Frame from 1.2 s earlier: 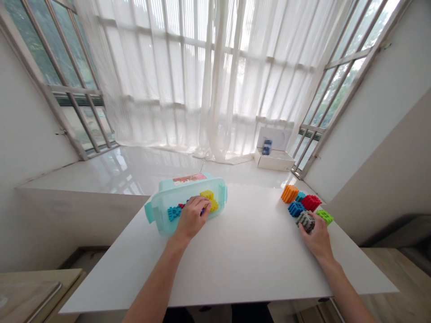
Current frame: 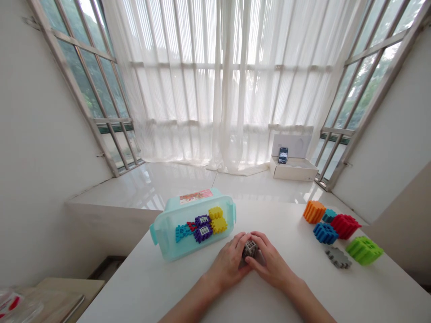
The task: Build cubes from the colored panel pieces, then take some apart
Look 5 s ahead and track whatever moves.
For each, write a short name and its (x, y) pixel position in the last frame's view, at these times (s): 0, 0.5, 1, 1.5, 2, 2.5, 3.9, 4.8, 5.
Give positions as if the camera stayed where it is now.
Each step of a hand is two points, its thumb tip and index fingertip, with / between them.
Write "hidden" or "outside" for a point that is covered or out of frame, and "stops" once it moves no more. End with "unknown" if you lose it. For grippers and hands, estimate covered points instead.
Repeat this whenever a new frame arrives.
gray window panel: hidden (250, 250) (250, 247) (251, 248) (249, 251) (202, 215) (208, 220) hidden hidden
gray toothed panel: hidden hidden hidden hidden hidden (248, 251) (251, 248) (206, 224) (206, 224)
left hand: (252, 265)/(252, 237) (249, 264)/(252, 245) (251, 266)/(250, 235) (251, 261)/(250, 248) (248, 267)/(248, 252) (204, 219)/(201, 214) (247, 259)/(246, 248) (208, 233)/(205, 226) (208, 234)/(206, 228)
right hand: (252, 260)/(247, 239) (255, 258)/(250, 245) (256, 256)/(255, 246) (255, 259)/(256, 242) (256, 263)/(253, 245) (263, 245)/(259, 237) (253, 259)/(250, 243) (254, 259)/(251, 241) (253, 266)/(249, 243)

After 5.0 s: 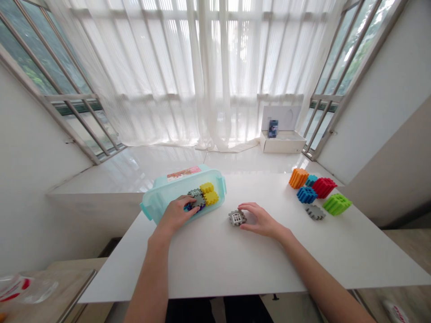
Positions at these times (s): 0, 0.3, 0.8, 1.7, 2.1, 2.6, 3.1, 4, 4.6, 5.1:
stack of gray toothed panels: (236, 217) (237, 217) (236, 215) (237, 218) (237, 218) (238, 217) (236, 221) (239, 218) (238, 218) (209, 192)
gray window panel: hidden hidden hidden (237, 217) (237, 217) (238, 216) (236, 219) (194, 194) (195, 190) hidden
left hand: (199, 207)/(197, 202) (199, 207)/(197, 202) (221, 215)/(221, 203) (192, 196)/(190, 190) (195, 196)/(195, 193) (230, 217)/(231, 211) (234, 231)/(236, 219) (194, 194)/(193, 190) (230, 220)/(231, 210) (209, 199)/(210, 192)
right hand: (242, 228)/(237, 210) (241, 224)/(237, 210) (242, 220)/(239, 207) (243, 227)/(238, 210) (241, 225)/(237, 213) (242, 225)/(238, 211) (241, 228)/(237, 213) (240, 223)/(238, 210) (241, 224)/(238, 212) (243, 218)/(241, 204)

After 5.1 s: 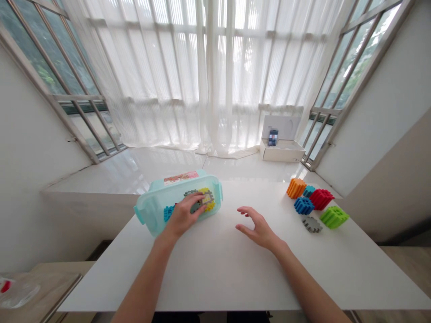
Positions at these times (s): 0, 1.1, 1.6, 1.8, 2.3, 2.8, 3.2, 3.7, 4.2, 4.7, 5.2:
solid gray toothed panel: (312, 224) (274, 227) (234, 216) (236, 214) (233, 215) (233, 217) (225, 213) (193, 192) (195, 193) (193, 195) (190, 197)
left hand: (205, 205)/(206, 198) (227, 219)/(231, 216) (233, 221)/(235, 220) (235, 219)/(235, 218) (230, 217)/(228, 217) (231, 223)/(229, 215) (222, 222)/(221, 213) (204, 192)/(200, 187) (200, 190)/(200, 185) (206, 195)/(203, 186) (222, 215)/(225, 209)
right hand: (238, 226)/(237, 212) (275, 231)/(276, 225) (237, 222)/(236, 215) (239, 221)/(237, 213) (236, 226)/(237, 214) (237, 226)/(236, 212) (236, 224)/(235, 207) (236, 223)/(234, 210) (239, 216)/(238, 206) (314, 215)/(314, 210) (324, 219)/(334, 208)

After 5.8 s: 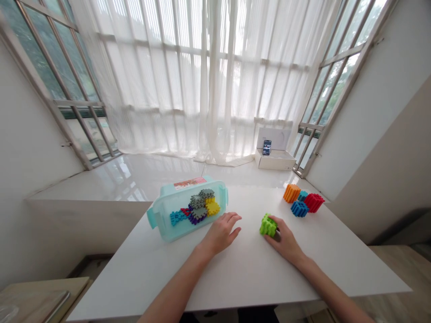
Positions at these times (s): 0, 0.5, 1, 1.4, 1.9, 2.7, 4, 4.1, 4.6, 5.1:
stack of lime green panels: (269, 226) (237, 220) (241, 219) stops
lime green toothed panel: hidden hidden hidden hidden (215, 206) (207, 192) stops
lime green square frame panel: hidden hidden hidden hidden (223, 200) (229, 233) (180, 209) (181, 208) (185, 211) (185, 211)
lime green lattice panel: hidden hidden hidden hidden hidden hidden hidden hidden (242, 217) (199, 211)
left hand: (238, 229)/(243, 220) (241, 228)/(238, 214) (243, 226)/(243, 213) (242, 225)/(240, 209) (221, 207)/(219, 201) (207, 194)/(205, 190) (177, 218)/(186, 209) (182, 216)/(190, 205) (245, 226)/(243, 219) (199, 218)/(198, 212)
right hand: (266, 235)/(268, 217) (240, 231)/(238, 211) (247, 224)/(243, 215) (248, 222)/(246, 212) (248, 220)/(248, 206) (244, 228)/(242, 214) (245, 227)/(241, 215) (245, 227)/(241, 215) (245, 228)/(243, 210) (245, 227)/(242, 211)

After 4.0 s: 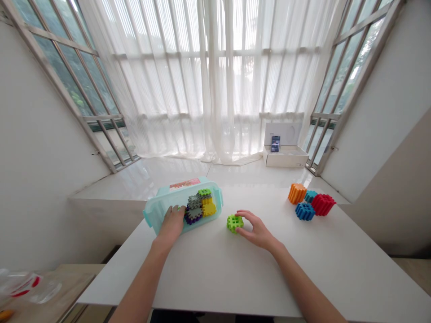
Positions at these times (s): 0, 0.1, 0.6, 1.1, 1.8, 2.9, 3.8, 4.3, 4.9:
lime green lattice panel: hidden hidden (235, 220) (191, 213) (181, 223) stops
lime green lattice panel: hidden hidden hidden hidden hidden (236, 221) (179, 213) stops
left hand: (175, 219)/(185, 210) (178, 216)/(188, 206) (237, 229)/(237, 222) (191, 220)/(190, 213) (177, 229)/(179, 228) (237, 230)/(238, 219) (173, 216)/(179, 212) (180, 215)/(183, 212) (233, 230)/(232, 218)

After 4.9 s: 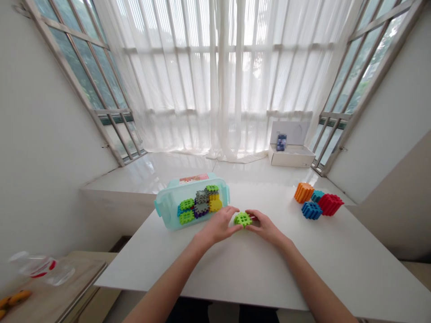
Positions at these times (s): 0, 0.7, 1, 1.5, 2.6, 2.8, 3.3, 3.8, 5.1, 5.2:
lime green lattice panel: (242, 218) (243, 220) (242, 221) (240, 220) (188, 211) (188, 212) stops
lime green lattice panel: hidden hidden hidden hidden hidden hidden (242, 222) (241, 219) (192, 204) (190, 203)
left hand: (240, 225)/(239, 213) (243, 229)/(243, 218) (242, 234)/(240, 226) (239, 231)/(237, 224) (181, 216)/(185, 216) (203, 216)/(204, 215) (240, 230)/(246, 220) (241, 228)/(244, 216) unknown

